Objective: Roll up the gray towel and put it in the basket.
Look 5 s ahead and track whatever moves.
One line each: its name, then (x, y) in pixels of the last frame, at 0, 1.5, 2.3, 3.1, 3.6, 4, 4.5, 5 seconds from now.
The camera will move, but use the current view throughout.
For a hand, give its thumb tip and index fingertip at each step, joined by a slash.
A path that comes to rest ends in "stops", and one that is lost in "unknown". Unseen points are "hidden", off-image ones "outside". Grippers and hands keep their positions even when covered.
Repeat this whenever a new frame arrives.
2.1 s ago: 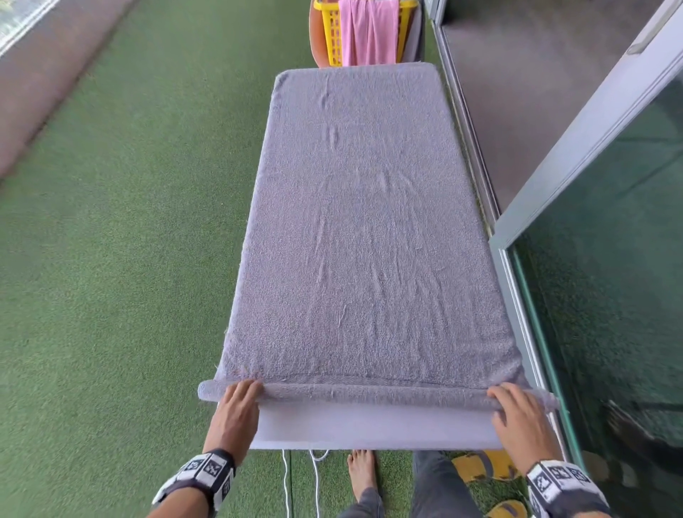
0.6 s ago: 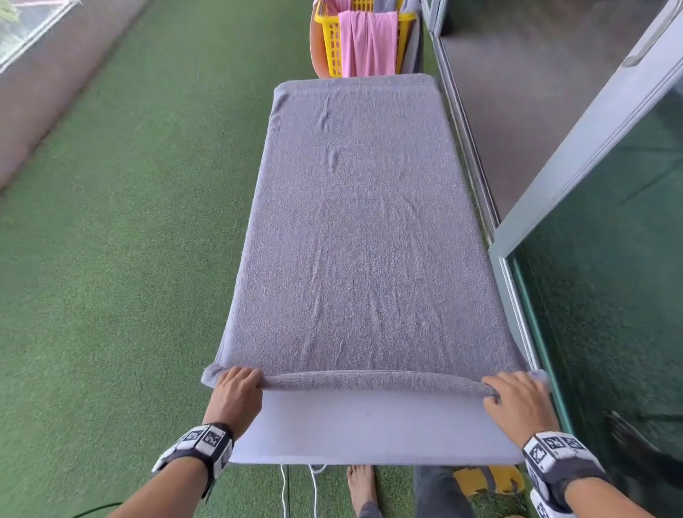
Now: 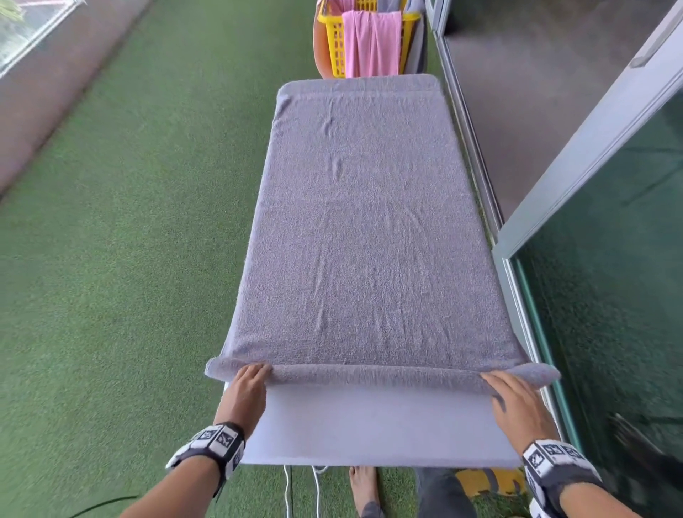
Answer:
gray towel: (369, 237) (374, 288) (372, 288) (375, 290) (373, 292) (373, 294) (376, 293) (375, 299)
left hand: (257, 400)/(268, 378) (261, 464)/(271, 436) (272, 449)/(266, 419) (265, 424)/(267, 396) (267, 431)/(270, 406) (270, 427)/(269, 404) (275, 440)/(274, 409) (280, 449)/(280, 420)
right hand: (497, 409)/(487, 381) (496, 482)/(491, 443) (486, 446)/(492, 411) (497, 420)/(496, 392) (491, 428)/(491, 400) (491, 416)/(492, 389) (493, 440)/(490, 399) (500, 460)/(496, 425)

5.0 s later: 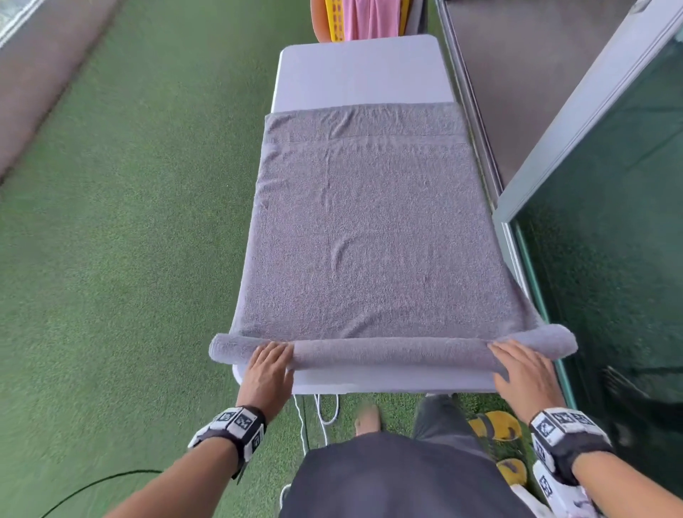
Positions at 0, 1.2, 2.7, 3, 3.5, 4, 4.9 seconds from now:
gray towel: (377, 244) (379, 231) (381, 251) (380, 247) (382, 266) (381, 259) (382, 264)
left hand: (291, 378)/(291, 354) (284, 336)/(294, 330) (286, 364)/(296, 349) (287, 371)/(301, 351) (280, 392)/(299, 372) (289, 365)/(300, 351) (292, 351)/(302, 339)
right hand: (493, 382)/(490, 353) (486, 328)/(474, 313) (489, 364)/(477, 349) (491, 362)/(477, 338) (498, 386)/(482, 365) (487, 374)/(478, 356) (492, 350)/(476, 337)

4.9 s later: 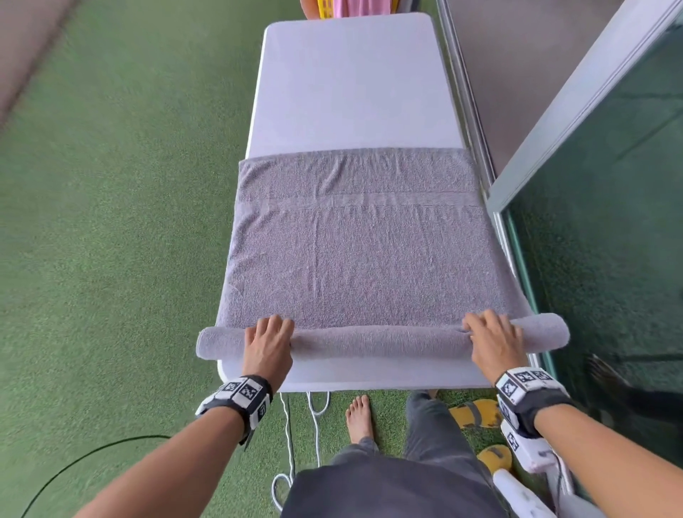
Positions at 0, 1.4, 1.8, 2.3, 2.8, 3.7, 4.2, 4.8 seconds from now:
gray towel: (370, 261) (371, 259) (371, 269) (374, 276) (373, 285) (380, 291) (370, 317) (370, 302)
left hand: (278, 351)/(288, 338) (284, 346)/(289, 336) (282, 367)/(289, 344) (294, 350)/(285, 324) (302, 363)/(294, 331) (304, 329)/(302, 299) (289, 358)/(291, 352) (290, 332)/(288, 317)
right hand: (481, 347)/(466, 335) (471, 348)/(468, 326) (469, 370)/(465, 339) (458, 347)/(465, 316) (452, 355)/(459, 316) (468, 348)/(484, 305) (479, 346)/(469, 321) (458, 306)/(446, 280)

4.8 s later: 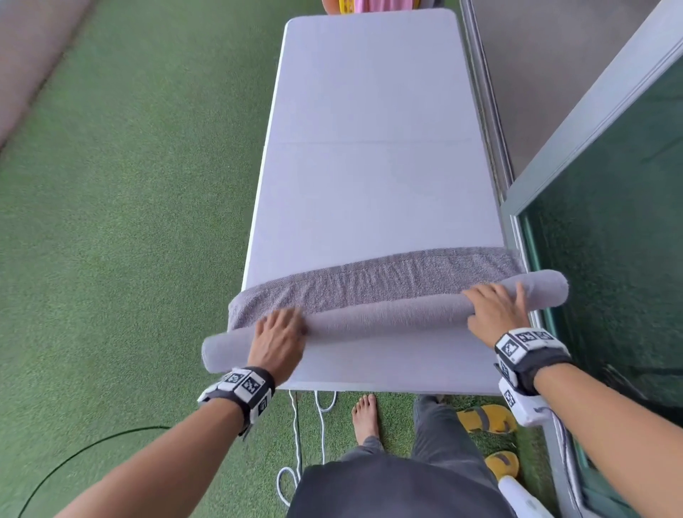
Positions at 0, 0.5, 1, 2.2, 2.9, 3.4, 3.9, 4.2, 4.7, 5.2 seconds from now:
gray towel: (384, 304) (387, 303) (386, 294) (400, 319) (411, 332) hidden hidden hidden hidden hidden
left hand: (303, 331)/(301, 315) (301, 319)/(291, 295) (296, 309)/(282, 280) (390, 362)/(370, 345) (314, 449)/(326, 432) unknown
right hand: (474, 311)/(462, 285) (455, 306)/(450, 273) (454, 282)/(455, 256) (419, 346)/(444, 313) (386, 363)/(413, 302) unknown

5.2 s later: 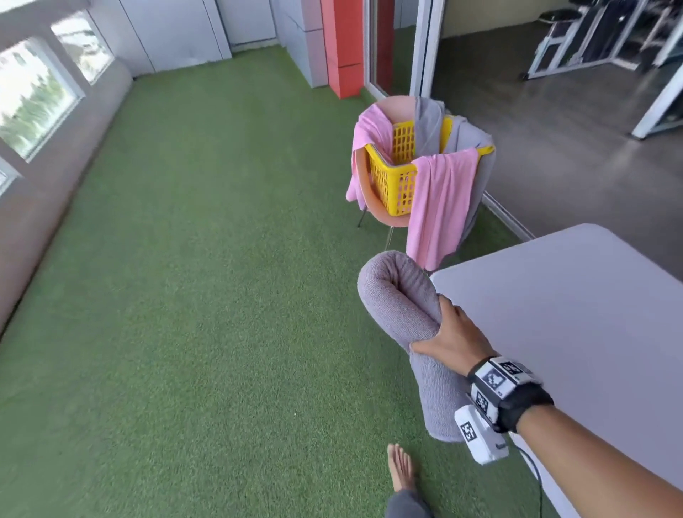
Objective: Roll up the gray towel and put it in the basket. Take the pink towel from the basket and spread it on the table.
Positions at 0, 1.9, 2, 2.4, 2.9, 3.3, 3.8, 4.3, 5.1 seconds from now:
pink towel: (370, 132) (370, 132) (370, 132) (372, 130) (373, 128) (374, 110) (354, 83) (290, 76) (273, 130)

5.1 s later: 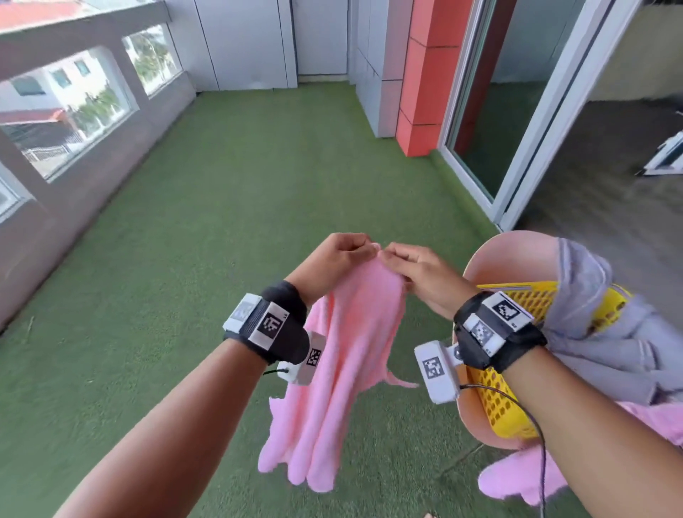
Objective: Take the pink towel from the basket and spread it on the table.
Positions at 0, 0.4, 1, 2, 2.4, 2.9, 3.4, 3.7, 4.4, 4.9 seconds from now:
pink towel: (344, 358) (365, 365) (396, 343) (377, 346) (382, 346) (378, 343) (382, 331) (381, 331) (382, 333) (378, 336)
left hand: (379, 246)/(368, 268) (373, 244)/(358, 268) (401, 243)/(382, 276) (389, 217)/(366, 244) (400, 206)/(364, 238) (404, 219)/(369, 250) (399, 211)/(362, 244) (400, 198)/(363, 242) (401, 212)/(364, 235) (370, 211)/(369, 231)
right hand: (376, 259)/(371, 271) (374, 271)/(367, 282) (452, 195)/(445, 212) (388, 240)/(385, 254) (387, 244)/(382, 257) (402, 220)/(395, 238) (432, 188)/(423, 205) (424, 190)/(420, 217) (417, 204)/(399, 215) (400, 238)/(397, 238)

